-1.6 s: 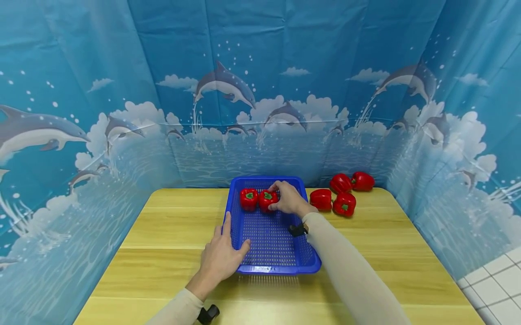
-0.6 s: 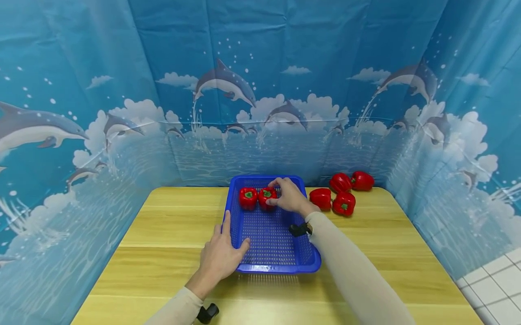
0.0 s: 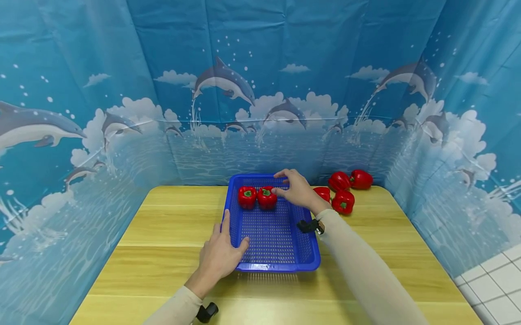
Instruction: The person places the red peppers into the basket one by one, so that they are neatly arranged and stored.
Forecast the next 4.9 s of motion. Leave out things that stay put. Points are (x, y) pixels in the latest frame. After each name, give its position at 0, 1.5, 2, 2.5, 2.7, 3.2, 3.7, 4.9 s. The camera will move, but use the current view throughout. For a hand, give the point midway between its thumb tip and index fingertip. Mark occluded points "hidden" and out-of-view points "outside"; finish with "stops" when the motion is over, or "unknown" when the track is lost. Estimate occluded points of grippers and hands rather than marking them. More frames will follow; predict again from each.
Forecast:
right hand: (281, 184) (319, 188) (324, 192) (325, 195) (326, 195) (328, 196) (328, 196) (328, 192)

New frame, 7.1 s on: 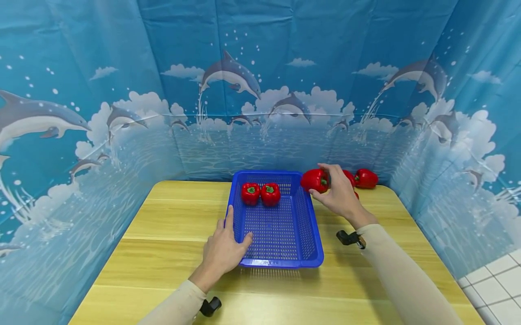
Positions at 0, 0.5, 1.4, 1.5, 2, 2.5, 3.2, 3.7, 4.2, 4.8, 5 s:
red bell pepper: (314, 181) (303, 182) (282, 181) (277, 184) (265, 191) (257, 198) (253, 206) (251, 207) stops
right hand: (322, 178) (310, 180) (290, 180) (285, 181) (270, 190) (263, 196) (258, 204) (256, 206) (255, 207) stops

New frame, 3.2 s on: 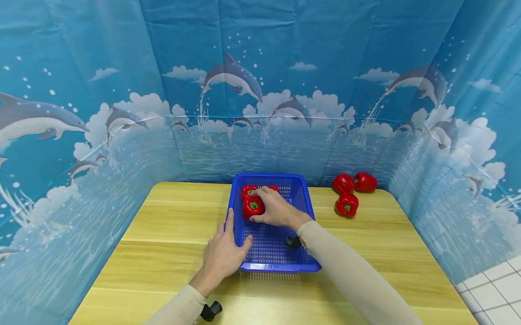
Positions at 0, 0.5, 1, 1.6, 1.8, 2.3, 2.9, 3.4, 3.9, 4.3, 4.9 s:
right hand: (258, 207) (257, 209) (255, 210) (256, 213) (256, 214) (258, 214) (260, 206) (268, 197) (283, 197) (299, 195) (319, 197)

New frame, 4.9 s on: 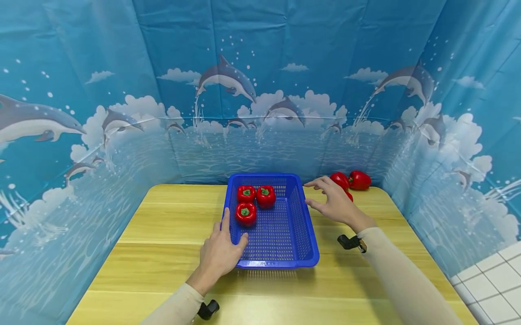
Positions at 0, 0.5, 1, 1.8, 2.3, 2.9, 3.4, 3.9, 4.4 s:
red bell pepper: (348, 197) (348, 197) (348, 197) (341, 202) (340, 202) (338, 200) stops
right hand: (314, 194) (327, 198) (338, 203) (342, 201) (343, 200) stops

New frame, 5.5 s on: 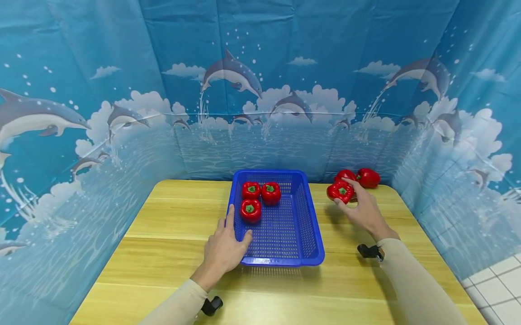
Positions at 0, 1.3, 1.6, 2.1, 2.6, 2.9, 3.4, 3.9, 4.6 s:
red bell pepper: (340, 191) (327, 188) (324, 187) (319, 184) (310, 183) (305, 183) (296, 186) (291, 187) (280, 190)
right hand: (348, 188) (337, 187) (333, 186) (327, 182) (320, 183) (314, 182) (305, 186) (299, 188) (288, 189)

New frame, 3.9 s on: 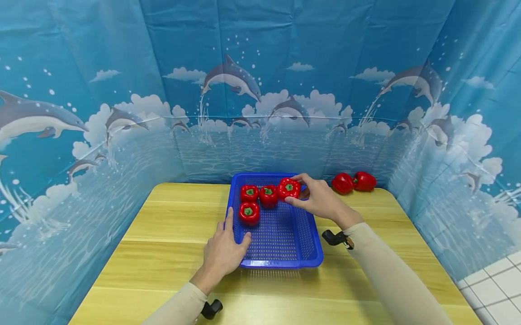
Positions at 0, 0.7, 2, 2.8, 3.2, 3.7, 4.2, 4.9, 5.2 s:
red bell pepper: (289, 190) (279, 193) (270, 208) stops
right hand: (297, 190) (286, 192) (279, 205) (279, 207) (279, 207) (279, 206) (279, 202) (285, 194) (294, 189)

